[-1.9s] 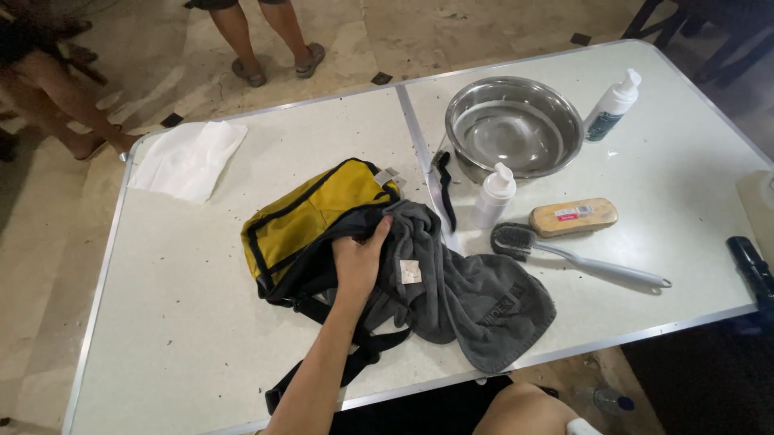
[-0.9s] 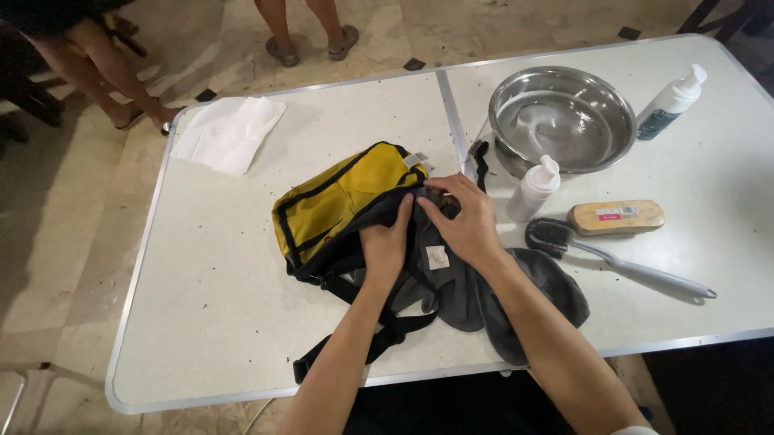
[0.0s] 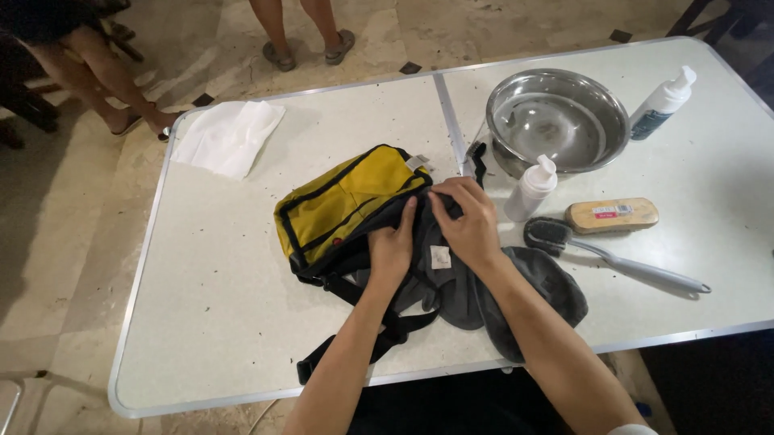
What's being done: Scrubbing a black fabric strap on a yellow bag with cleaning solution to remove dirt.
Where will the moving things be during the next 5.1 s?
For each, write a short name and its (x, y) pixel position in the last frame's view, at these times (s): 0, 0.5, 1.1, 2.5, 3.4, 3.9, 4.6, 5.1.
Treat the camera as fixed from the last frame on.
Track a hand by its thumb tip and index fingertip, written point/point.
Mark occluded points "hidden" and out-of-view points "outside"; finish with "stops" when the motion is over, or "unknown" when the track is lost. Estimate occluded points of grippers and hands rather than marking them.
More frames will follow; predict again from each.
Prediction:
left hand: (415, 202)/(411, 197) (420, 200)/(421, 199) (419, 198)/(421, 208) (431, 192)/(424, 205) (423, 207)/(424, 213) (428, 204)/(427, 211) (430, 211)/(423, 210) (432, 194)/(431, 205)

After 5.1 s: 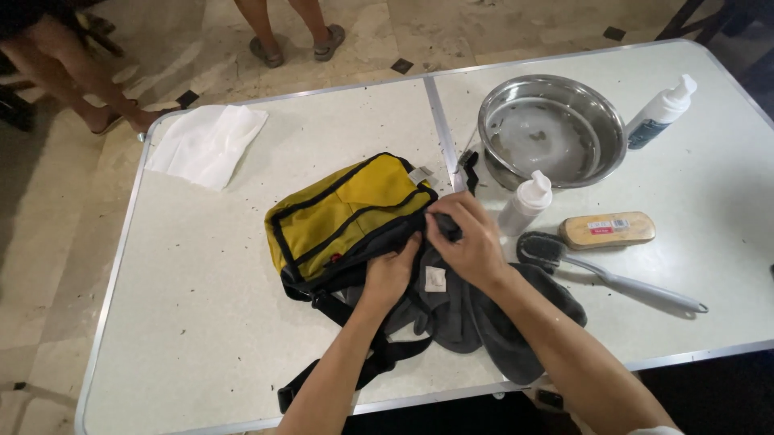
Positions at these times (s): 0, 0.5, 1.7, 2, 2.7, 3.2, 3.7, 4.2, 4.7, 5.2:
left hand: (424, 212)/(423, 221) (427, 216)/(422, 223) (425, 230)/(421, 235) (424, 223)/(420, 229) (426, 228)/(421, 231) (429, 232)/(429, 244) (434, 226)/(426, 238) (434, 216)/(430, 222) (434, 226)/(431, 230) (431, 225)/(424, 232)
right hand: (430, 212)/(428, 210) (441, 207)/(440, 206) (441, 205)/(443, 205) (439, 204)/(440, 203) (428, 217)/(429, 217) (433, 213)/(434, 212) (422, 224)/(422, 223) (429, 216)/(430, 215) (423, 220)/(424, 219) (438, 208)/(439, 207)

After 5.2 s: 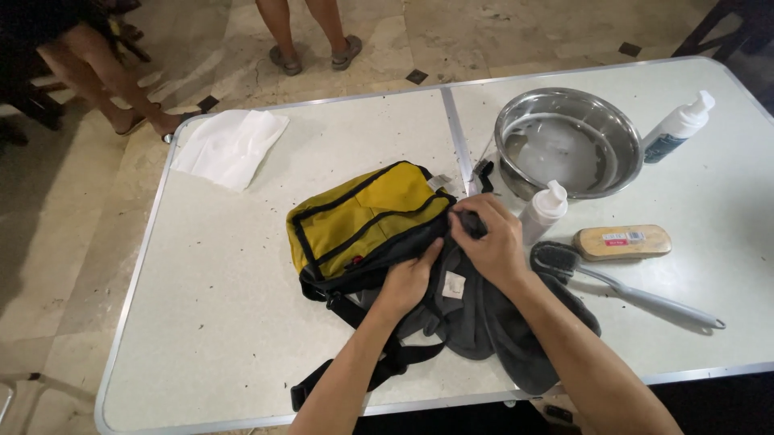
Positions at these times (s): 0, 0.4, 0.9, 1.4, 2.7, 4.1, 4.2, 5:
left hand: (444, 230)/(435, 238) (446, 229)/(437, 237) (441, 227)/(439, 228) (447, 226)/(442, 239) (439, 246)/(443, 248) (448, 224)/(442, 237) (441, 228)/(443, 233) (444, 231)/(438, 241)
right hand: (451, 214)/(452, 213) (450, 217)/(453, 215) (439, 226)/(440, 224) (448, 215)/(450, 214) (437, 229)/(436, 227) (446, 223)/(445, 221) (438, 228)/(436, 225) (447, 224)/(444, 221)

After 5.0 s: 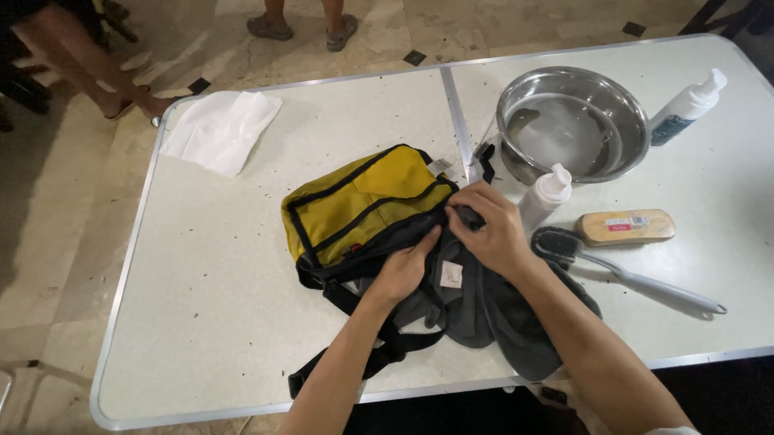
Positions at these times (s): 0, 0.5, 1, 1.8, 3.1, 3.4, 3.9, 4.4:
left hand: (444, 217)/(437, 227) (441, 214)/(436, 227) (441, 215)/(434, 224) (442, 220)/(439, 228) (445, 201)/(424, 226) (449, 193)/(421, 212) (456, 201)/(441, 204) (445, 231)/(443, 215)
right hand: (446, 209)/(443, 207) (443, 210)/(440, 209) (434, 221)/(429, 219) (444, 212)/(441, 210) (455, 199)/(453, 199) (454, 200)/(454, 199) (448, 204)/(447, 203) (442, 208)/(440, 209)

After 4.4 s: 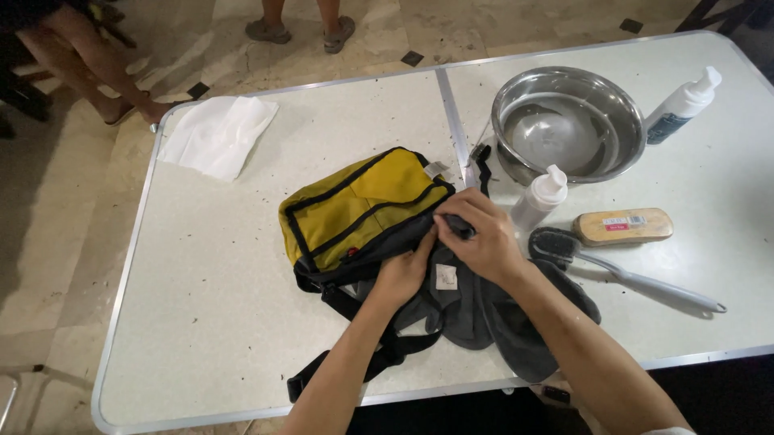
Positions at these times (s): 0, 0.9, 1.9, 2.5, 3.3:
left hand: (441, 233)/(439, 218) (434, 237)/(437, 221) (440, 214)/(432, 218) (444, 217)/(431, 235) (436, 187)/(411, 200)

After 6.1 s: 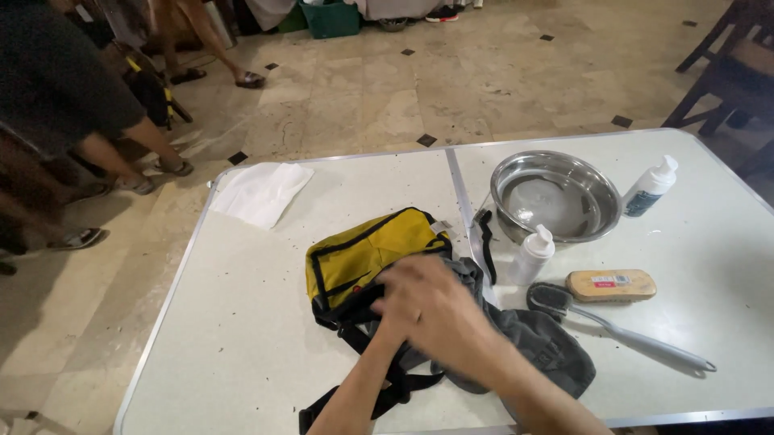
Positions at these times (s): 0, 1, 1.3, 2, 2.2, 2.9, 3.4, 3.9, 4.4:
left hand: (377, 333)/(371, 282) (433, 258)/(431, 267) (435, 264)/(436, 274) (440, 260)/(443, 275) (437, 275)/(439, 265) (442, 291)/(443, 283) (438, 287)/(438, 290) (427, 261)/(427, 277) (427, 259)/(421, 260)
right hand: (410, 282)/(419, 254) (454, 250)/(453, 248) (452, 254)/(451, 251) (458, 255)/(452, 248) (442, 261)/(439, 255) (442, 263)/(442, 265) (433, 280)/(432, 288) (420, 297)/(416, 281) (436, 270)/(436, 252)

